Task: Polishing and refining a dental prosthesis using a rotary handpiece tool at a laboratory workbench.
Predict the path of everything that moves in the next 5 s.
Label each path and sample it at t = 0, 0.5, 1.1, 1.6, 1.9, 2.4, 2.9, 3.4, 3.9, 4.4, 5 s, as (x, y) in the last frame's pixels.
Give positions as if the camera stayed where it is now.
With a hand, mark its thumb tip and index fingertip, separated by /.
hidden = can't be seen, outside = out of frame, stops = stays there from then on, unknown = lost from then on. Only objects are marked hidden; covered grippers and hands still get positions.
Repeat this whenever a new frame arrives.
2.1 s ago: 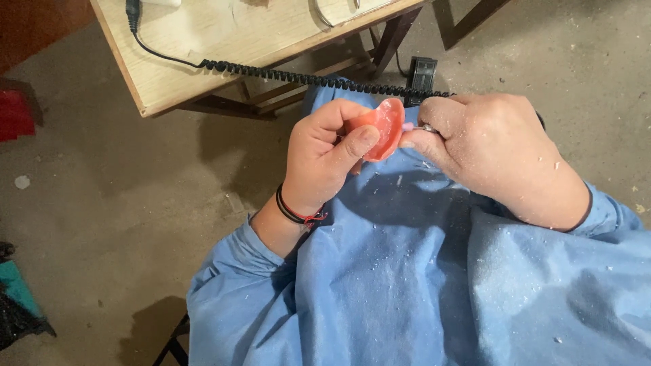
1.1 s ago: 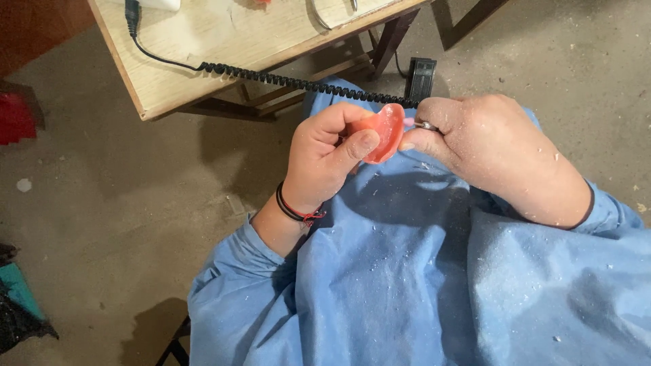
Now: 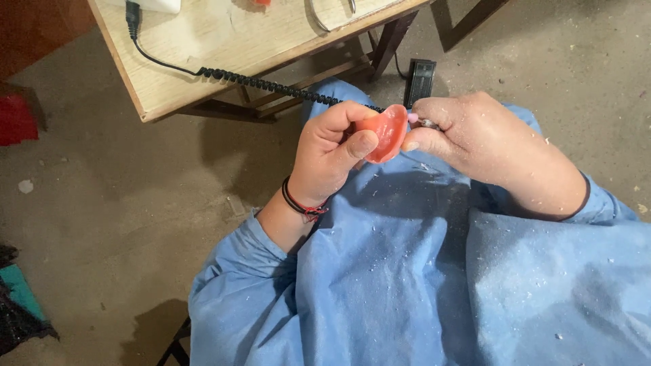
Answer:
pink upper denture: (387, 133) (388, 129) (388, 133) (392, 139) (393, 137) (394, 128) (385, 132) (384, 137) (381, 129) (375, 123) (384, 125)
rotary handpiece with pink bur: (432, 124) (433, 126) (434, 126) (429, 130) (436, 129) (467, 117) (440, 120) (431, 127) (429, 125) (426, 123) (427, 114)
left hand: (371, 137)/(379, 136) (374, 133)/(382, 129) (371, 136)/(381, 133) (381, 141)/(390, 133) (378, 135)/(391, 136) (323, 121)/(406, 109) (381, 138)/(395, 110) (376, 137)/(395, 120) (375, 132)/(389, 114) (369, 127)/(381, 104) (374, 127)/(389, 109)
right hand: (401, 143)/(429, 138) (403, 140)/(423, 138) (407, 142)/(419, 138) (408, 150)/(417, 164) (409, 143)/(425, 143) (420, 118)/(424, 111) (407, 139)/(449, 119) (407, 144)/(454, 130) (401, 138)/(444, 129) (395, 129)/(451, 129) (396, 131)/(444, 117)

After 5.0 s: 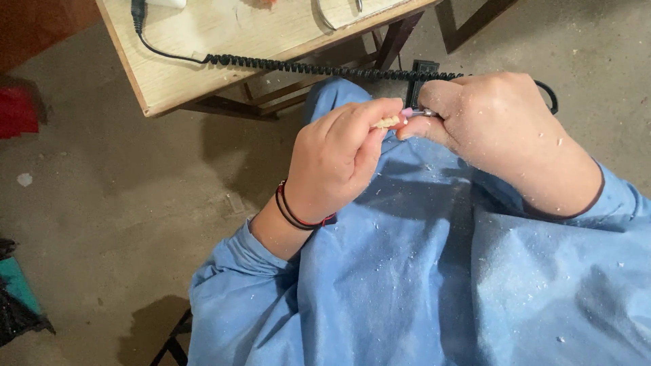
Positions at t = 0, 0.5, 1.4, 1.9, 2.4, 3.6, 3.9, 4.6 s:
pink upper denture: (390, 123) (384, 119) (371, 116) (370, 114) (368, 112) (380, 148) (379, 151) (401, 150)
rotary handpiece with pink bur: (431, 114) (428, 115) (433, 105) (425, 105) (417, 111) (457, 125) (456, 132) (486, 132)
left hand: (379, 125)/(395, 107) (375, 121)/(390, 103) (370, 119)/(371, 102) (367, 118)/(368, 103) (365, 114)/(365, 100) (377, 130)/(397, 130) (376, 131)/(399, 139) (401, 198)/(413, 111)
right hand: (401, 130)/(448, 117) (400, 125)/(453, 121) (396, 111)/(443, 107) (395, 105)/(447, 114) (389, 113)/(435, 113) (406, 140)/(398, 122) (405, 143)/(395, 128) (430, 125)/(432, 123)

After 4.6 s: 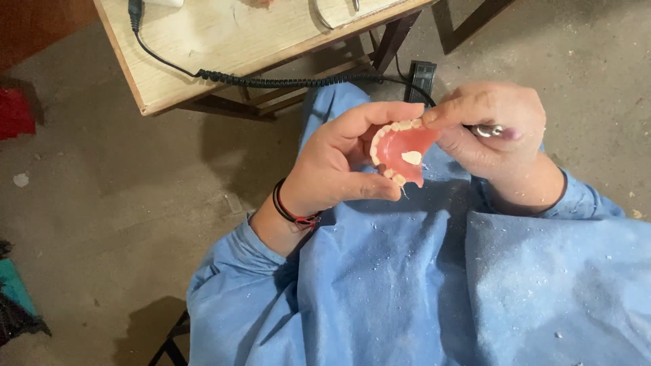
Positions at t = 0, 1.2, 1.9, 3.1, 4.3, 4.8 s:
pink upper denture: (402, 149) (404, 130) (405, 125) (393, 126) (377, 123) (377, 121)
rotary handpiece with pink bur: (485, 131) (477, 124) (474, 134) (471, 156) (417, 156) (413, 157)
left hand: (401, 197)/(413, 110) (385, 158)/(389, 98) (388, 140)/(401, 132) (391, 157)/(395, 106) (389, 149)/(392, 141) (384, 149)/(390, 137)
right hand: (431, 124)/(432, 122) (439, 136)/(432, 133) (418, 134)/(419, 118) (421, 121)/(415, 122) (386, 168)/(431, 163) (386, 168)/(434, 166)

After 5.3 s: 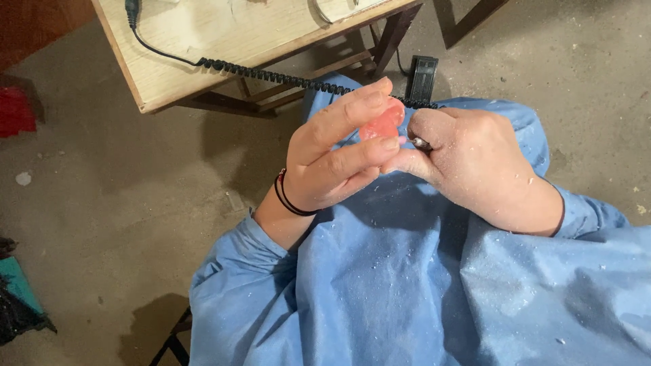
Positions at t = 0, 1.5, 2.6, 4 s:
pink upper denture: (382, 123) (383, 130) (382, 141) (409, 115)
rotary handpiece with pink bur: (422, 144) (438, 139) (495, 116) (477, 102)
left hand: (392, 146)/(390, 143) (378, 160)/(368, 111) (380, 154)/(406, 105) (393, 136)/(391, 109)
right hand: (383, 164)/(440, 152) (403, 147)/(441, 139) (381, 150)/(452, 141) (432, 115)/(436, 118)

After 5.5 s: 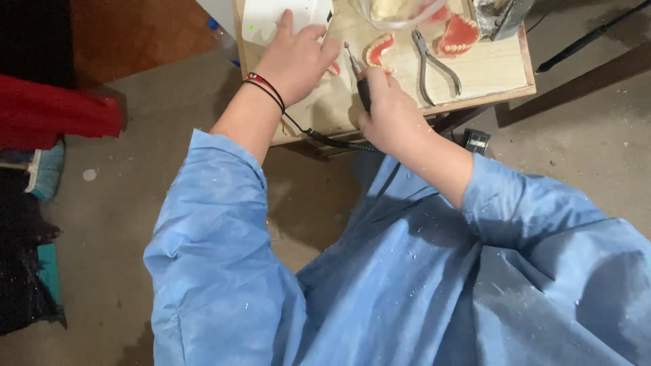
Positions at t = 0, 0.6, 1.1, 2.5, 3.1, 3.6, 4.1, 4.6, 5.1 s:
pink upper denture: (333, 68) (349, 128) (388, 169) (404, 173) (394, 174) (402, 174) (401, 173) (396, 181) (400, 180)
rotary handpiece with pink bur: (363, 89) (413, 91) (467, 148) (482, 155) (450, 143) (450, 156) (451, 154) (449, 159) (448, 164)
left hand: (303, 59)/(333, 38) (368, 142)/(360, 122) (381, 167)/(384, 171) (408, 166)/(382, 170) (368, 164)/(369, 194) (387, 189)/(381, 207) (382, 181)/(383, 207) (384, 177)/(367, 201) (393, 164)/(379, 189)
right hand: (364, 113)/(365, 81) (413, 117)/(403, 89) (423, 179)/(413, 147) (421, 178)/(430, 159) (430, 153)/(434, 151) (411, 178)/(412, 169) (412, 165)/(413, 172) (422, 174)/(429, 158) (415, 184)/(467, 166)

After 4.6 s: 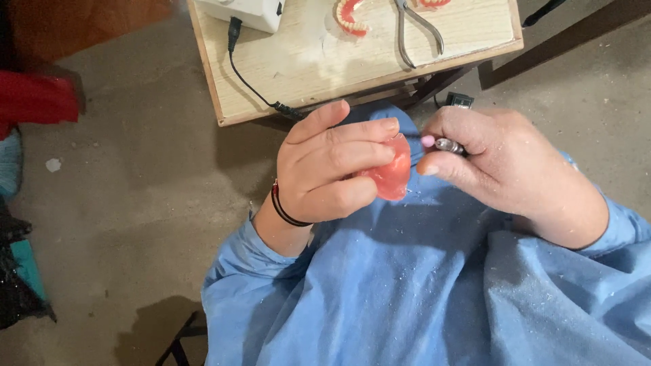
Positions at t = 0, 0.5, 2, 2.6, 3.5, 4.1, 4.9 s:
pink upper denture: (392, 170) (396, 168) (397, 142) (411, 140) (414, 147) (397, 156) (292, 36)
rotary handpiece with pink bur: (452, 147) (450, 154) (465, 133) (482, 147) (486, 147) (461, 132) (320, 11)
left hand: (379, 165)/(360, 191) (388, 151)/(373, 178) (395, 139)/(381, 137) (386, 155)/(396, 107) (390, 173)/(393, 118) (402, 190)/(403, 128) (282, 48)/outside
right hand: (421, 164)/(431, 147) (414, 174)/(471, 156) (412, 149)/(414, 147) (425, 158)/(438, 155) (434, 156)/(444, 159) (418, 137)/(408, 144) (306, 24)/(315, 29)

